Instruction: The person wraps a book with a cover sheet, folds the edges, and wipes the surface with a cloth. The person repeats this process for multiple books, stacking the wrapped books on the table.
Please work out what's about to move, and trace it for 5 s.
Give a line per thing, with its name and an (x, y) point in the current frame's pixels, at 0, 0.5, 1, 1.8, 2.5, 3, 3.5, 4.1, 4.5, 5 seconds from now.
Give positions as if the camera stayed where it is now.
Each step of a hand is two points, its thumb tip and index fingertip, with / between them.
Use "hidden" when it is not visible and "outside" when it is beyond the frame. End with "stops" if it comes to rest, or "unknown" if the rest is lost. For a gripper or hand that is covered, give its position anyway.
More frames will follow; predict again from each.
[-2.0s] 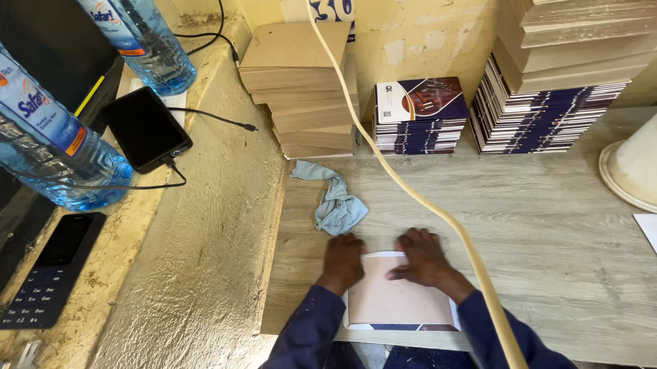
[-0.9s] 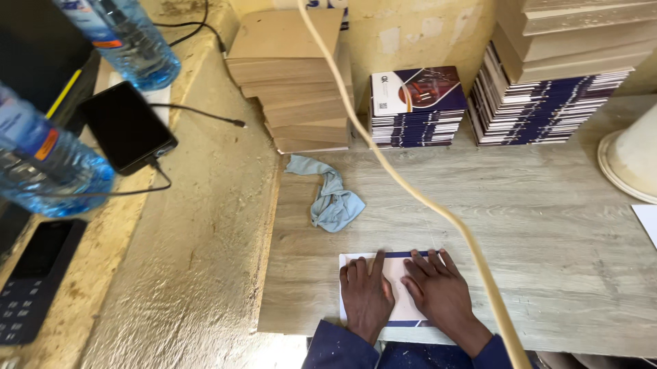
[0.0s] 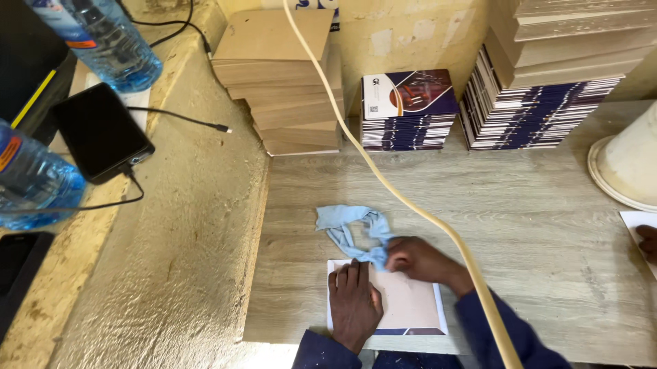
light blue cloth: (361, 228) (331, 220) (317, 211) (317, 211) (317, 211) (317, 211) (317, 211) (317, 211) (317, 211) (367, 229)
book board with navy and white cover sheet: (390, 297) (388, 294) (392, 342) (394, 336) (395, 335) (393, 327) (387, 337) (381, 316) (385, 319) (388, 321)
left hand: (373, 293)/(366, 265) (376, 292)/(370, 269) (396, 368)/(390, 349) (350, 310)/(352, 300) (352, 306)/(351, 296) (345, 291)/(350, 280) (355, 297)/(358, 294) (342, 280)/(353, 270) (379, 286)/(370, 264) (375, 290)/(370, 268)
right hand: (395, 269)/(393, 276) (346, 264)/(343, 269) (397, 305)/(416, 301) (413, 284)/(412, 282) (416, 278)/(417, 289) (425, 275)/(425, 284) (419, 289)/(415, 291) (384, 276)/(398, 272) (400, 289)/(400, 283) (388, 272)/(390, 272)

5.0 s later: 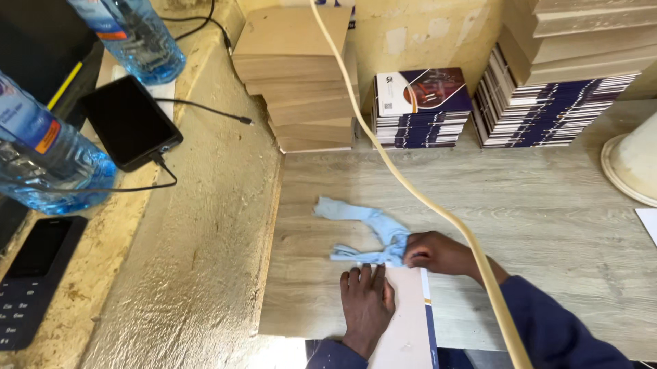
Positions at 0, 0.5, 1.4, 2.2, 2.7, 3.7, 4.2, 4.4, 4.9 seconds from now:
light blue cloth: (380, 228) (390, 232) (351, 208) stops
book board with navy and white cover sheet: (400, 320) (401, 322) (398, 337) (405, 335) (399, 334) (411, 328) (404, 319) stops
left hand: (387, 289)/(382, 266) (386, 295)/(384, 277) outside/(395, 340) (363, 314)/(364, 304) (358, 303)/(356, 301) (366, 300)/(370, 291) (360, 293)/(359, 284) (365, 292)/(367, 278) (366, 295)/(367, 307)
right hand: (400, 270)/(402, 271) (417, 268)/(417, 275) (415, 310)/(408, 299) (419, 283)/(420, 277) (426, 284)/(425, 297) (446, 277)/(449, 290) (441, 280)/(440, 289) (449, 276)/(445, 282) (453, 280)/(449, 286)

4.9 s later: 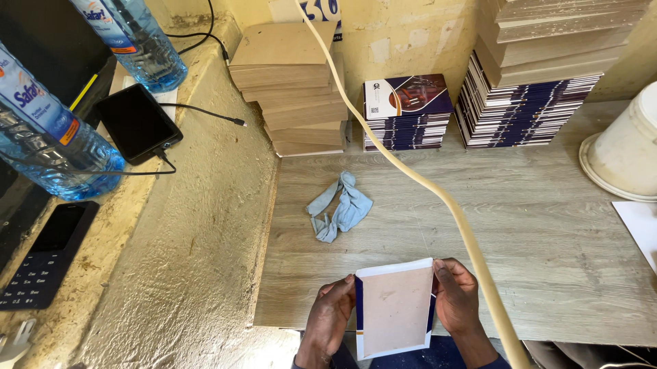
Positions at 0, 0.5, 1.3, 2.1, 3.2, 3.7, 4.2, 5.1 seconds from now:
light blue cloth: (343, 207) (343, 207) (343, 207) (343, 207) (362, 224) (334, 221) stops
book board with navy and white cover sheet: (395, 309) (396, 311) (396, 327) (389, 303) (389, 306) (413, 299) (434, 293) (425, 277)
left hand: (354, 284)/(355, 295) (356, 285)/(358, 303) (367, 289)/(357, 307) (378, 283)/(371, 251) (377, 290)/(375, 288) unknown
right hand: (439, 271)/(436, 277) (438, 271)/(435, 277) (434, 293)/(425, 300) (388, 285)/(395, 282) (395, 262)/(394, 265) (422, 291)/(429, 300) (463, 348)/(454, 352) (458, 337)/(446, 346)

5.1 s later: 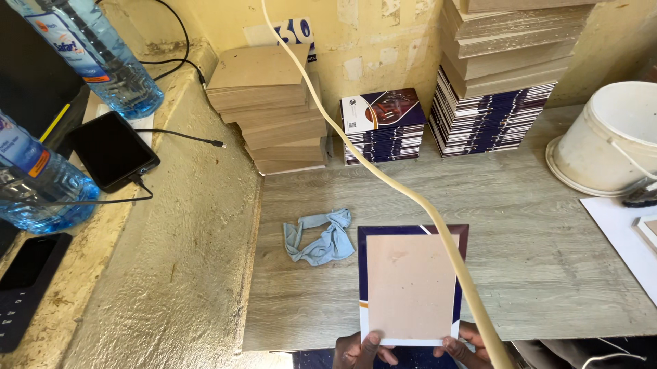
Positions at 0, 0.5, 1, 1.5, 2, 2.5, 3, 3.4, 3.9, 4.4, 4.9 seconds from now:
book board with navy and white cover sheet: (412, 286) (378, 337) (366, 326) (388, 107) (406, 126) (381, 111) stops
book board with navy and white cover sheet: hidden hidden hidden (513, 223) (513, 223) (513, 223) (513, 223) (513, 223) (527, 239) (456, 279) (387, 309)
left hand: (378, 339)/(391, 355) (345, 315)/(339, 320) (320, 300)/(325, 290) (338, 281)/(340, 277) (398, 206)/(405, 204) (353, 134)/(340, 132) (352, 117)/(341, 124) (502, 272)/(507, 266) (527, 283)/(528, 284) (361, 264)/(389, 273) (353, 290)/(342, 280)
right hand: (448, 344)/(438, 355) (430, 351)/(407, 330) (394, 328)/(389, 345) (396, 141)/(384, 145) (411, 153)/(405, 164) (424, 118)/(426, 118) (419, 104)/(418, 120) (467, 174)/(462, 179) (594, 279)/(590, 278) (520, 301)/(515, 297) (412, 279)/(411, 271)

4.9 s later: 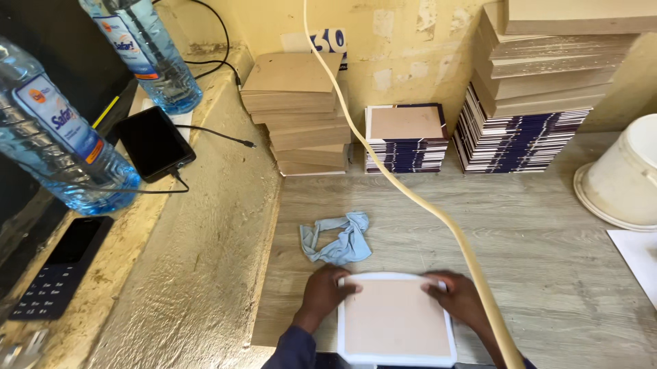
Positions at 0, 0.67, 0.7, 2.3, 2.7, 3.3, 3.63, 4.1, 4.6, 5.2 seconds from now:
light blue cloth: (340, 241) (340, 241) (340, 241) (389, 244) (339, 235) stops
book board with navy and white cover sheet: (395, 318) (398, 310) (397, 311) (398, 313) (395, 314) (412, 335) (402, 352) (391, 310) stops
left hand: (363, 295)/(352, 283) (384, 297)/(380, 271) (385, 299)/(381, 272) (384, 302)/(382, 298) outside (372, 350)/(377, 341) (381, 347)/(382, 342) (349, 283)/(345, 284) (366, 306)/(367, 293) (375, 302)/(373, 276)
right hand: (422, 290)/(423, 283) (389, 299)/(384, 290) (391, 300)/(385, 292) (411, 275)/(413, 281) (390, 280)/(386, 263) (426, 337)/(421, 300) (426, 358)/(426, 356) (410, 282)/(413, 281) (376, 292)/(372, 286) (385, 307)/(388, 287)

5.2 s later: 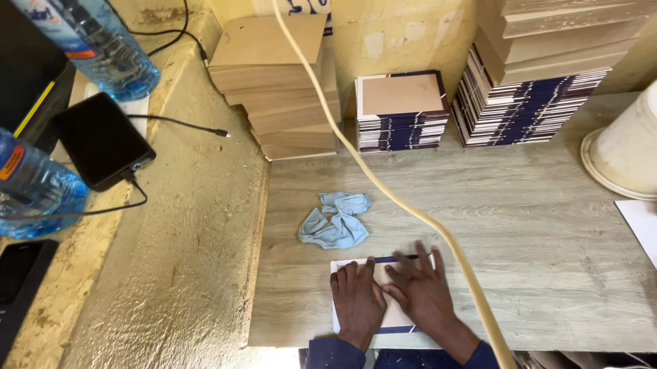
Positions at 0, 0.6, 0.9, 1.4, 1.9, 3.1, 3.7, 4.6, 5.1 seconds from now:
light blue cloth: (335, 221) (358, 226) (362, 231) (337, 230) (326, 217) stops
book board with navy and white cover sheet: (389, 295) (395, 298) (396, 296) (395, 301) (389, 328) (394, 317) (407, 322) (403, 324) (385, 309)
left hand: (376, 289)/(372, 263) (376, 289)/(374, 264) (378, 288)/(375, 272) (384, 301)/(381, 291) (384, 334)/(375, 323) (357, 292)/(356, 287) (362, 294)/(365, 282) (362, 287)/(373, 286) (350, 260)/(354, 261)
right hand: (386, 294)/(388, 272) (388, 259)/(396, 264) (389, 262)/(398, 272) (351, 266)/(351, 273) (391, 292)/(397, 291) (426, 277)/(420, 274) (434, 268)/(433, 274) (436, 272)/(432, 277) (396, 268)/(401, 257)

